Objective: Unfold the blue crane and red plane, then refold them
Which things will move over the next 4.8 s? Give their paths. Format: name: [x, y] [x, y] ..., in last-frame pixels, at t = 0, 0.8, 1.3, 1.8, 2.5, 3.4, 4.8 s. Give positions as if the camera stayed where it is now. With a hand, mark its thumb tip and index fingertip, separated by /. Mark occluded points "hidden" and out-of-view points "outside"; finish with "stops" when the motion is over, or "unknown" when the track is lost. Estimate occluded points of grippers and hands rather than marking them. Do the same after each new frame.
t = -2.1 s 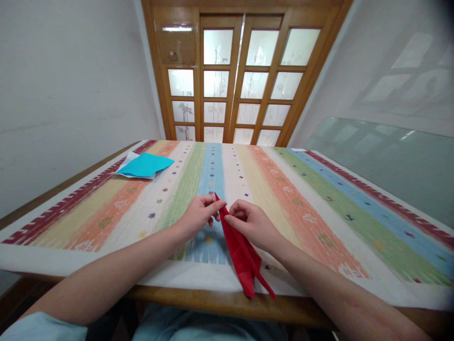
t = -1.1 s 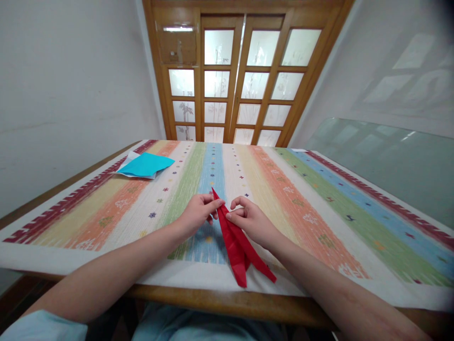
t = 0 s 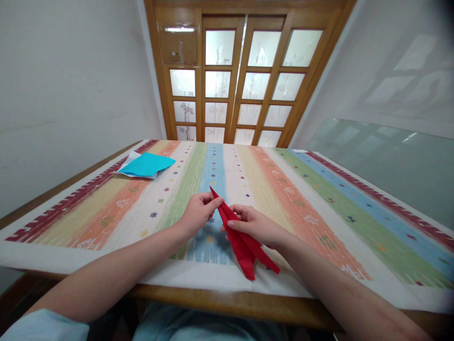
red paper plane: [240, 239] [238, 242] [230, 222] [232, 212] [238, 190] [219, 188] [224, 218]
left hand: [223, 197]/[220, 209] [230, 208]/[224, 215] [220, 195]/[217, 202] [208, 183]/[205, 192] [194, 175]/[198, 185] [224, 207]/[221, 204] [226, 236]/[232, 228]
right hand: [226, 224]/[223, 217] [226, 221]/[222, 228] [230, 226]/[229, 226] [243, 224]/[240, 225] [248, 203]/[243, 204] [256, 198]/[256, 178] [242, 216]/[236, 217]

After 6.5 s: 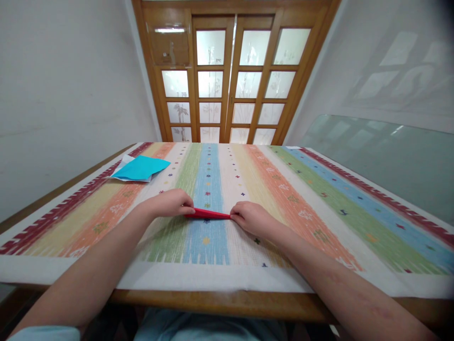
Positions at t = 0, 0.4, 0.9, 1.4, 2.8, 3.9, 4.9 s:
red paper plane: [204, 214] [203, 213] [203, 213] [211, 214] [214, 215] [217, 216] [223, 210]
left hand: [193, 213]/[188, 217] [180, 201]/[174, 208] [221, 219]/[215, 219] [219, 211]/[212, 216] [216, 211]/[209, 213] [218, 213]/[216, 214] [231, 217]/[229, 210]
right hand: [233, 216]/[232, 219] [233, 216]/[232, 220] [233, 215]/[233, 220] [238, 216]/[236, 219] [236, 213]/[241, 218] [234, 219]/[233, 219] [226, 204]/[223, 204]

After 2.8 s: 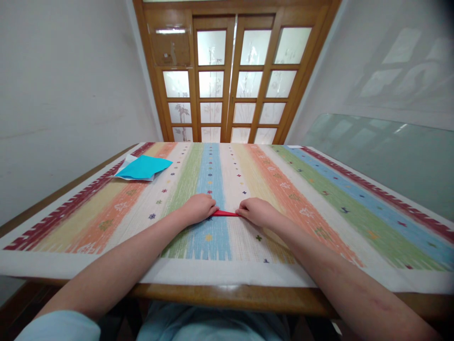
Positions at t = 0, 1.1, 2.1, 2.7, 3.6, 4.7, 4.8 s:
red paper plane: [216, 213] [219, 214] [226, 207] [214, 232] [233, 251] [243, 242] [244, 242]
left hand: [219, 209]/[211, 211] [221, 210]/[218, 212] [233, 214]/[231, 208] [224, 200]/[229, 200] [226, 201]/[224, 205] stops
right hand: [238, 211]/[243, 216] [236, 216]/[235, 217] [228, 201]/[226, 201] [227, 205]/[223, 203] [224, 205]/[213, 213] [223, 211]/[217, 217] [224, 209]/[218, 216]

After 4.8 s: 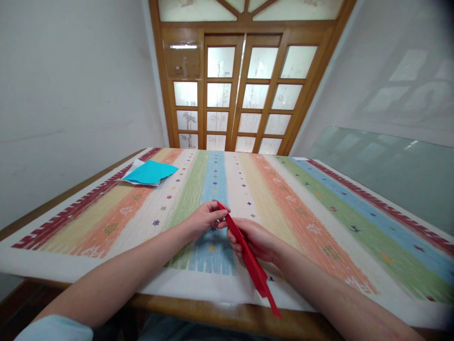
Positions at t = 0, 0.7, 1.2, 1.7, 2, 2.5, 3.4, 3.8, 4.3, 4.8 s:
red paper plane: [249, 258] [260, 261] [260, 268] [264, 267] [264, 267] [262, 271] [263, 274] [262, 272] [261, 273] [261, 278]
left hand: [230, 213]/[228, 214] [224, 215]/[223, 214] [221, 218]/[224, 221] [224, 212]/[227, 209] [225, 214]/[225, 215] [226, 218]/[227, 218] [225, 221]/[223, 223] [228, 211]/[223, 219] [229, 210]/[224, 230] [228, 212]/[221, 235]
right hand: [229, 220]/[222, 228] [229, 222]/[228, 234] [228, 224]/[225, 236] [229, 225]/[228, 235] [231, 225]/[229, 234] [228, 221]/[227, 236] [226, 226]/[225, 238] [228, 223]/[226, 234] [229, 219]/[225, 235] [230, 218]/[224, 237]

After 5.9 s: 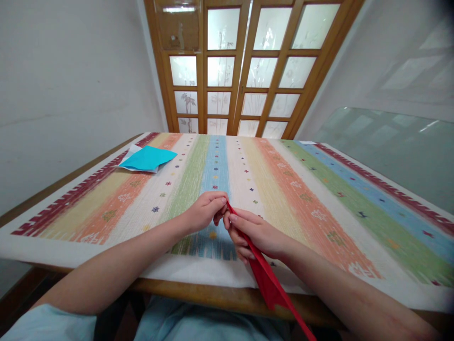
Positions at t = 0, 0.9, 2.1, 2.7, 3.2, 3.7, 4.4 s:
red paper plane: [263, 272] [260, 271] [268, 267] [264, 266] [254, 254] [248, 249] [247, 241]
left hand: [227, 201]/[222, 214] [230, 196]/[225, 215] [233, 202]/[227, 217] [234, 204]/[227, 217] [228, 193]/[219, 204] [234, 204]/[224, 217] [230, 197]/[221, 216]
right hand: [228, 215]/[228, 226] [225, 216]/[224, 226] [232, 205]/[227, 225] [227, 214]/[226, 227] [227, 218]/[225, 229] stops

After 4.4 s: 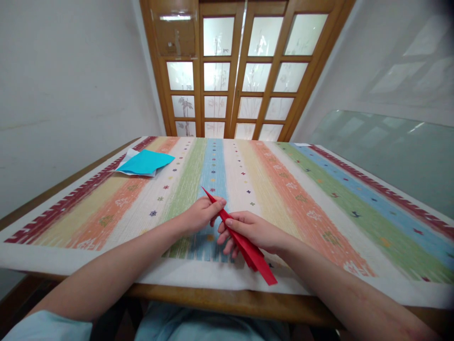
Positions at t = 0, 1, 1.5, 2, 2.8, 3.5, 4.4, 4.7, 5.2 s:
red paper plane: [243, 242] [236, 224] [248, 239] [253, 250] [271, 252] [259, 200] [237, 191] [241, 187] [273, 163]
left hand: [227, 200]/[218, 218] [218, 190]/[210, 206] [221, 191]/[214, 207] [227, 204]/[223, 218] [225, 209]/[226, 204] [215, 196]/[216, 192] [205, 191]/[206, 190] [208, 190]/[205, 183] [211, 200]/[213, 188]
right hand: [223, 222]/[221, 233] [244, 192]/[237, 204] [224, 220]/[228, 232] [226, 212]/[226, 226] [231, 213]/[230, 227] [264, 180]/[252, 187] [256, 195]/[252, 192] [264, 190]/[259, 189] [287, 172]/[285, 173]

